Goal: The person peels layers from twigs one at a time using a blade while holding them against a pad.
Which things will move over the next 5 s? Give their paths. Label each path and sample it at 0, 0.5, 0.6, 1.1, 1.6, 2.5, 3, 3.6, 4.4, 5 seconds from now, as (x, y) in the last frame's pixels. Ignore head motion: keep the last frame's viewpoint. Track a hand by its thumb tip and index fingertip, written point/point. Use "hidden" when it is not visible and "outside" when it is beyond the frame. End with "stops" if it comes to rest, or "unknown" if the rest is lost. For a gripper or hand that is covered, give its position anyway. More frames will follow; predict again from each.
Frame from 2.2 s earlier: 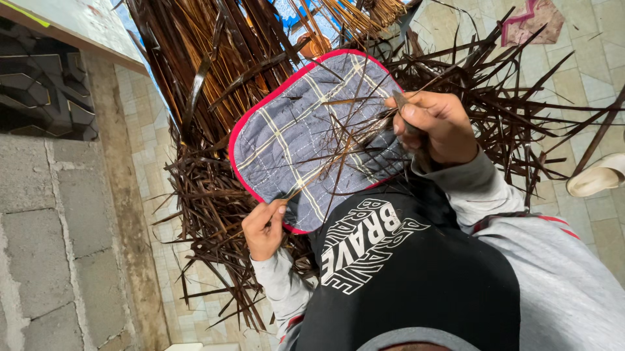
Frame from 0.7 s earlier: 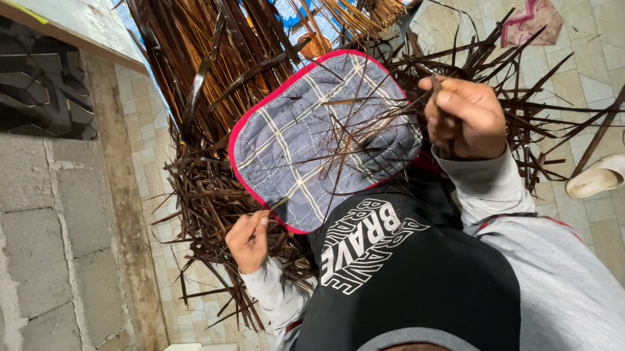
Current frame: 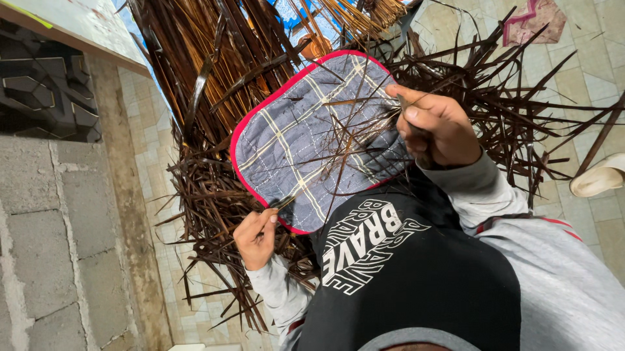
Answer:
small knife with worn handle: (412, 125) (416, 127) (417, 127) (431, 112) (396, 127) (393, 132) (394, 130) (401, 129) (402, 131) (389, 140)
left hand: (275, 214)/(279, 210) (274, 214)/(279, 211) (274, 214)/(279, 210) (271, 214)/(274, 211) (264, 211)/(267, 207) (274, 209)/(278, 204) (278, 212)/(283, 208) (269, 216)/(273, 212) (257, 218)/(260, 213) (264, 216)/(267, 211)
right hand: (409, 111)/(392, 88) (409, 107)/(396, 110) (409, 106)/(399, 115) (428, 96)/(416, 92) (395, 124)/(380, 115) (391, 125)/(374, 110) (394, 121)/(376, 109) (404, 115)/(386, 110) (408, 129)/(392, 102) (388, 134)/(374, 113)

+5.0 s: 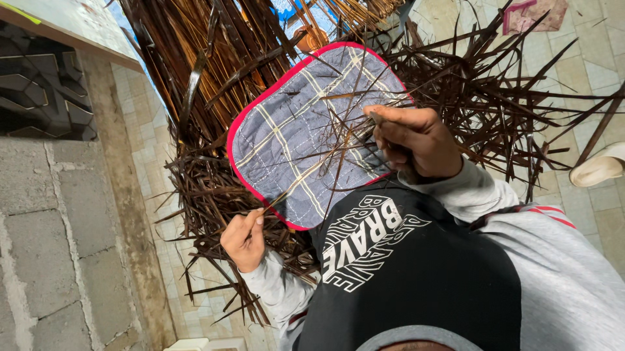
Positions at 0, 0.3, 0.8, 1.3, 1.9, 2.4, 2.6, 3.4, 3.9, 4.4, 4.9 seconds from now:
small knife with worn handle: (386, 135) (390, 132) (382, 136) (358, 149) (358, 148) (359, 148) (360, 147) (364, 156) stops
thin palm twig: (327, 156) (327, 156) (343, 144) (359, 121) (358, 123) (361, 125) (361, 126) (357, 127) stops
left hand: (260, 214)/(264, 209) (261, 216)/(264, 211) (289, 193)/(292, 187) (338, 144)/(341, 138) (339, 145)/(345, 144) (339, 147)/(343, 144) (338, 151)/(343, 145) (335, 154)/(336, 146) (332, 154)/(335, 150) stops
right hand: (384, 129)/(370, 108) (389, 122)/(374, 103) (381, 129)/(366, 112) (359, 148)/(344, 129) (363, 146)/(346, 129) stops

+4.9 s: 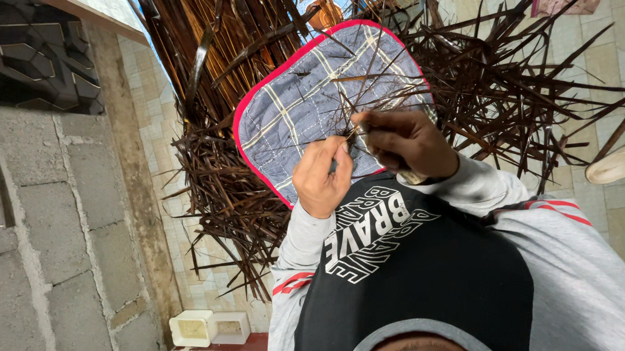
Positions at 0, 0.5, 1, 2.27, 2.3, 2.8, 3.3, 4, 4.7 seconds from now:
small knife with worn handle: (375, 140) (384, 134) (400, 119) (392, 129) (390, 131) (386, 136) (396, 132) (390, 135) (429, 112)
left hand: (341, 144)/(346, 141) (340, 146)/(345, 141) (340, 148)/(343, 142) (338, 152)/(341, 147) (338, 151)/(340, 148) (339, 151)/(342, 148) (336, 158)/(339, 152) (340, 158)/(343, 153) (324, 157)/(321, 151)
right hand: (373, 136)/(361, 117) (380, 126)/(368, 108) (393, 106)/(383, 81) (383, 120)/(372, 101) (382, 123)/(370, 104) (381, 129)/(369, 109) (389, 120)/(379, 98) (384, 125)/(373, 107) (431, 84)/(426, 59)

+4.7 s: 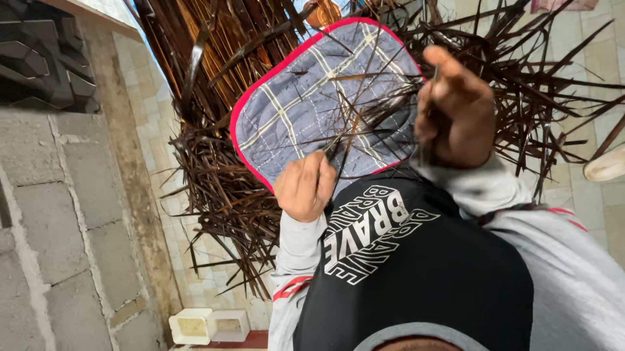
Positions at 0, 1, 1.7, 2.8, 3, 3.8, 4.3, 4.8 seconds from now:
small knife with worn handle: (430, 112) (392, 164) (388, 174) (383, 177) (388, 174) (405, 149) (393, 153) (410, 131)
thin palm twig: (365, 113) (361, 116) (364, 117) (359, 119) (361, 118) (368, 111) (348, 110) (350, 107)
left hand: (323, 158)/(320, 152) (324, 152)/(325, 148) (336, 153)/(339, 149) (331, 151)/(333, 146) (334, 152)/(336, 147) (328, 151)/(330, 147) (281, 105)/(268, 90) (461, 159)/(456, 162)
right hand: (433, 84)/(427, 58) (383, 136)/(371, 92) (368, 142)/(349, 124) (360, 151)/(342, 127) (367, 138)/(353, 120) (400, 98)/(383, 79) (381, 106)/(368, 98) (396, 96)/(376, 88)

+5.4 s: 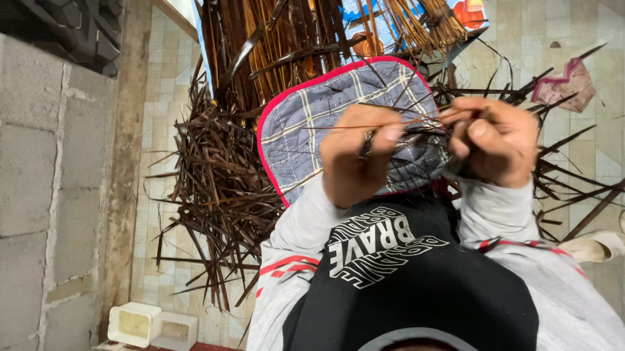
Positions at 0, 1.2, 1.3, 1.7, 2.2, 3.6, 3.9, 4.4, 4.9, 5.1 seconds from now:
small knife with worn handle: (476, 137) (536, 103) (526, 102) (454, 114) (421, 130) (434, 144) (444, 136) (413, 151) (421, 148) (403, 160)
thin palm twig: (410, 122) (472, 103) (469, 103) (495, 82) (479, 80) (453, 90) (453, 92) (456, 86) (444, 92) (437, 98)
left hand: (391, 136)/(396, 131) (290, 164)/(295, 164) (278, 163)/(282, 164) (337, 154)/(327, 147) (397, 130)/(402, 124) (380, 147)/(386, 139) (373, 157)/(380, 151) (393, 136)/(399, 130) (386, 147)/(394, 147) (383, 146)/(391, 147)
right hand: (471, 127)/(457, 103) (561, 70)/(567, 61) (540, 71)/(550, 59) (424, 95)/(436, 91) (399, 118)/(405, 107) (430, 125)/(421, 103) (447, 117)/(438, 93) (402, 141)/(395, 135) (414, 138)/(405, 119) (398, 154)/(389, 137)

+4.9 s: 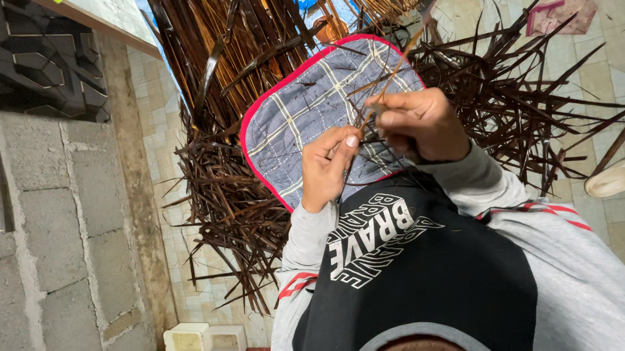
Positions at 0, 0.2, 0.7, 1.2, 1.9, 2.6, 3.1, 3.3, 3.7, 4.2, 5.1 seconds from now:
small knife with worn handle: (391, 129) (375, 145) (372, 144) (393, 126) (380, 144) (465, 72) (378, 140) (381, 141) (407, 116) (404, 123) (443, 90)
thin palm twig: (398, 66) (393, 75) (401, 67) (394, 69) (390, 74) (404, 93) (395, 71) (401, 72) (404, 79) (409, 80) (407, 87)
left hand: (353, 137)/(362, 135) (351, 136)/(360, 136) (349, 138)/(356, 134) (348, 147)/(356, 142) (348, 154)/(354, 152) (324, 171)/(331, 167) (346, 146)/(353, 146) (347, 149)/(354, 151) (335, 162)/(342, 162) (334, 165)/(340, 166) (326, 176)/(333, 178)
right hand: (381, 121)/(368, 104) (369, 141)/(356, 126) (366, 146)/(358, 134) (383, 120)/(373, 104) (371, 141)/(357, 125) (471, 42)/(461, 22) (371, 136)/(360, 119) (376, 137)/(363, 123) (408, 105)/(393, 87) (398, 112)/(384, 98) (439, 73)/(424, 57)

